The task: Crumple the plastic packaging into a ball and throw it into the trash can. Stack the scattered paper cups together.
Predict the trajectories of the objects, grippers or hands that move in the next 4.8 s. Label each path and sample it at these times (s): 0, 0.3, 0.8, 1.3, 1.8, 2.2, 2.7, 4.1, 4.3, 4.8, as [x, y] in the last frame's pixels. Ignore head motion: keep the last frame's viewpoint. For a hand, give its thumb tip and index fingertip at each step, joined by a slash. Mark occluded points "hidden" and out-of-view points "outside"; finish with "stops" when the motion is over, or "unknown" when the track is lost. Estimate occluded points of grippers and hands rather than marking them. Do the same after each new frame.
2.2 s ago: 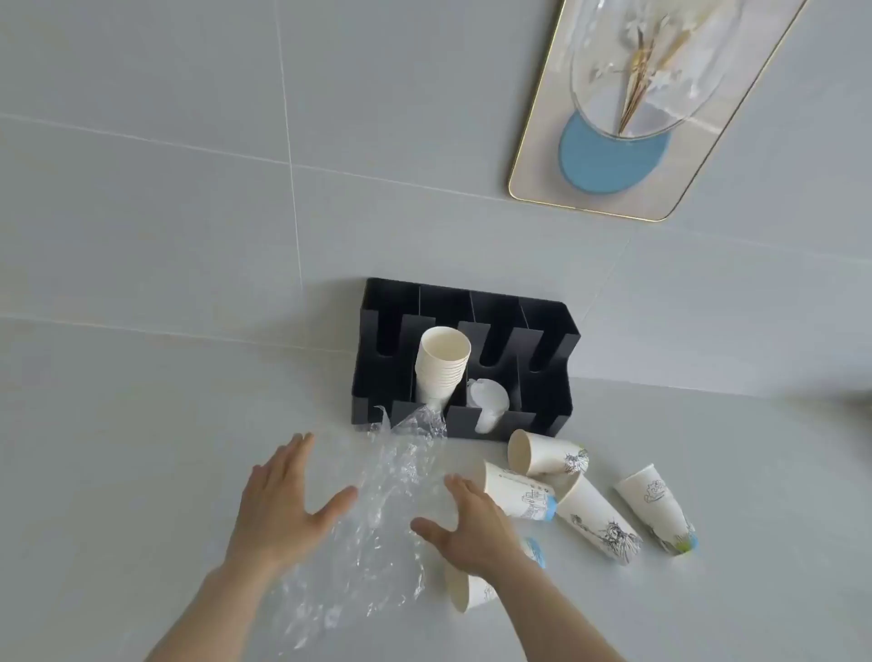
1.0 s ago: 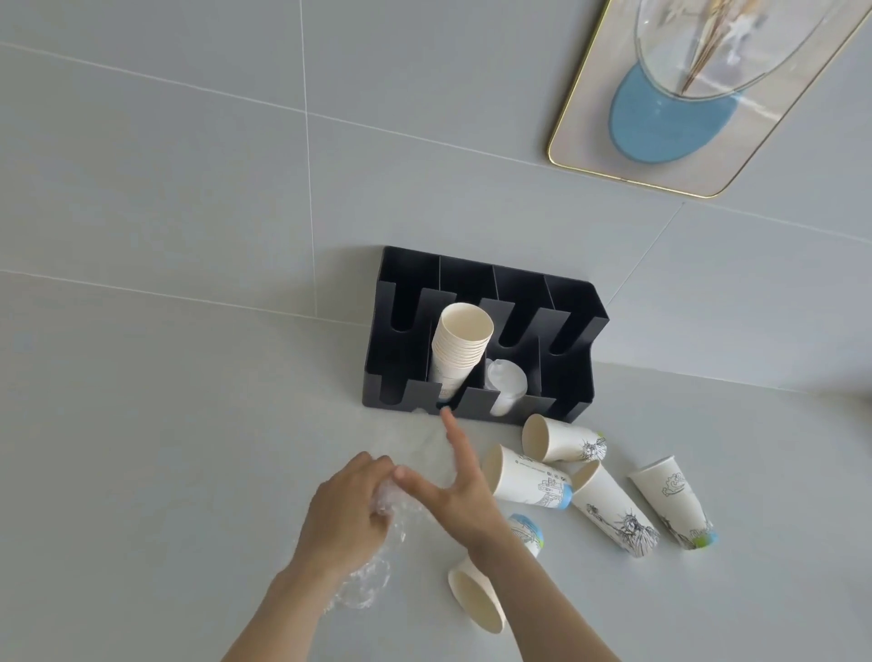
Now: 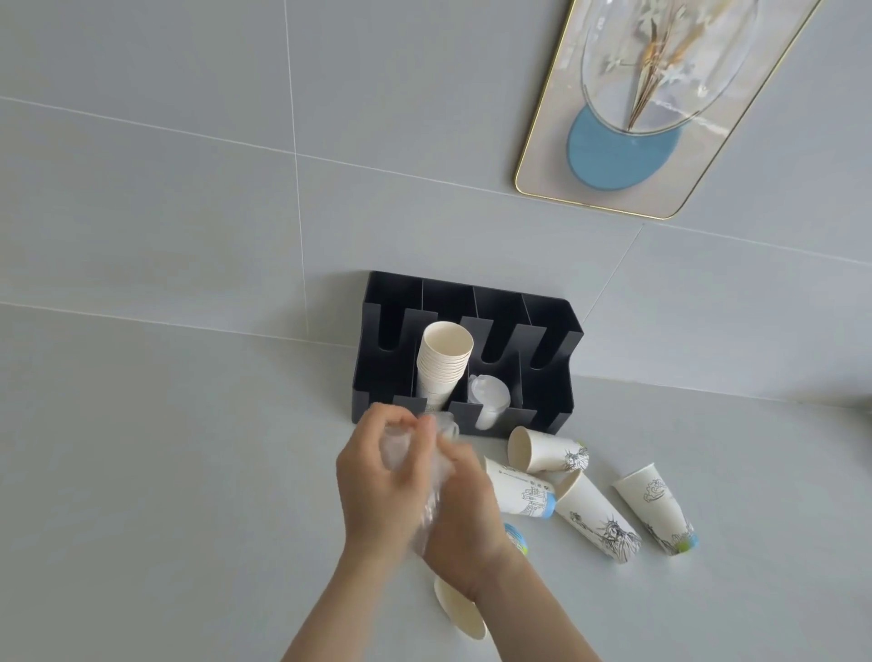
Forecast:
clear plastic packaging: [420, 457] [418, 429] [405, 497] [261, 583] outside outside outside hidden hidden hidden
printed white paper cup: [470, 601] [470, 601] [470, 601] [470, 601] [470, 601] [470, 601] [470, 601] [470, 601] [470, 601] [476, 516]
printed white paper cup: [519, 491] [519, 491] [519, 491] [519, 491] [519, 491] [519, 491] [519, 491] [519, 491] [519, 491] [493, 487]
left hand: [424, 414]/[416, 425] [384, 387]/[394, 411] [418, 475]/[421, 455] [206, 543]/[220, 552] outside outside outside [471, 535]/[415, 462] [525, 596]/[462, 503] [461, 548]/[446, 474]
right hand: [425, 436]/[380, 440] [416, 421]/[410, 416] [393, 468]/[395, 484] [253, 589]/[264, 538] outside outside outside [511, 525]/[519, 468] [545, 540]/[555, 485] [505, 512]/[507, 452]

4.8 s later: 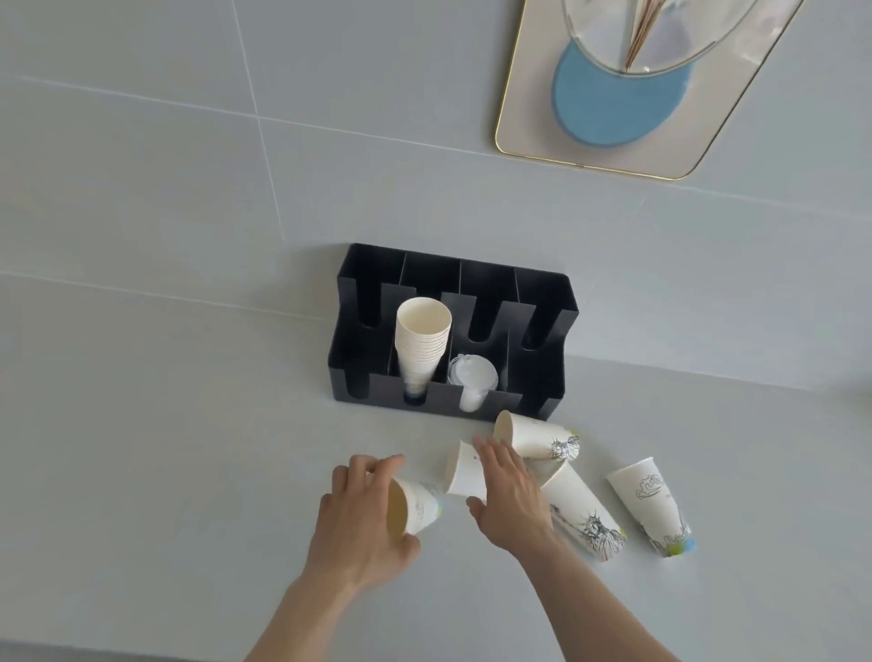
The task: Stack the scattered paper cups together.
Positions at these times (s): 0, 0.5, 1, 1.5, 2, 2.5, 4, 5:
printed white paper cup: [411, 508] [385, 511] [388, 521] [392, 509] [397, 512] [401, 516] [431, 496] [443, 491]
printed white paper cup: [467, 472] [459, 460] [397, 492] [400, 488] [408, 492] hidden hidden hidden
printed white paper cup: [582, 512] [582, 512] [582, 512] [548, 520] [492, 464] [416, 489] [439, 476] hidden
printed white paper cup: [537, 438] [537, 438] [537, 438] [537, 438] [537, 438] [537, 438] [491, 381] [453, 458]
left hand: [406, 536]/[402, 459] [402, 543]/[374, 455] [415, 536]/[376, 449] [416, 532]/[387, 457] [417, 540]/[393, 460] [431, 529]/[407, 459] [456, 516]/[432, 442] [469, 510]/[442, 426]
right hand: [472, 500]/[480, 437] [445, 491]/[469, 432] [375, 522]/[413, 444] [499, 503]/[527, 448] [460, 467]/[517, 408] [401, 498]/[435, 444] [514, 374]/[529, 342] [527, 436]/[538, 417]

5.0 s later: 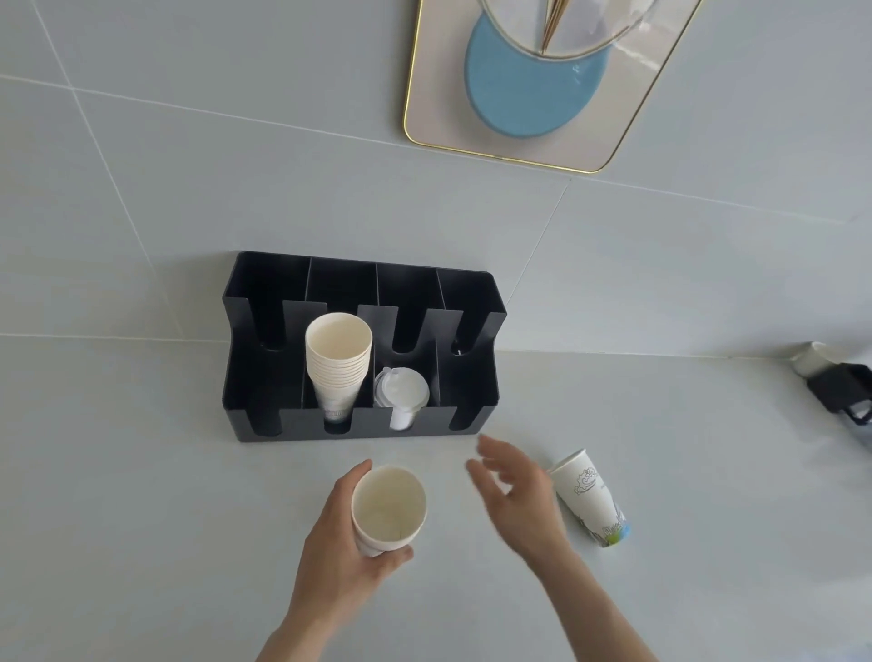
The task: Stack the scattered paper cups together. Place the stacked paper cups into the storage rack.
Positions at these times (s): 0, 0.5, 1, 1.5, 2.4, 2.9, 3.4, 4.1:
printed white paper cup: [381, 543] [415, 528] [416, 527] [409, 528] [413, 529] [412, 521] [375, 315] [339, 354]
printed white paper cup: [390, 505] [425, 487] [425, 489] hidden hidden hidden hidden hidden
printed white paper cup: [590, 498] [570, 482] [516, 437] [421, 489] [420, 491] [419, 485] [379, 249] [344, 318]
left hand: [414, 560]/[373, 467] [442, 534]/[404, 455] [443, 535]/[409, 457] [440, 535]/[403, 460] [388, 470]/[377, 485] [385, 483]/[392, 493] [341, 216]/[340, 254] [311, 310]/[315, 321]
right hand: [468, 463]/[477, 438] [549, 495]/[580, 448] [512, 427]/[551, 375] [417, 520]/[448, 450] [451, 480]/[447, 487] [461, 494]/[444, 495] [428, 231]/[422, 254] [384, 325]/[372, 328]

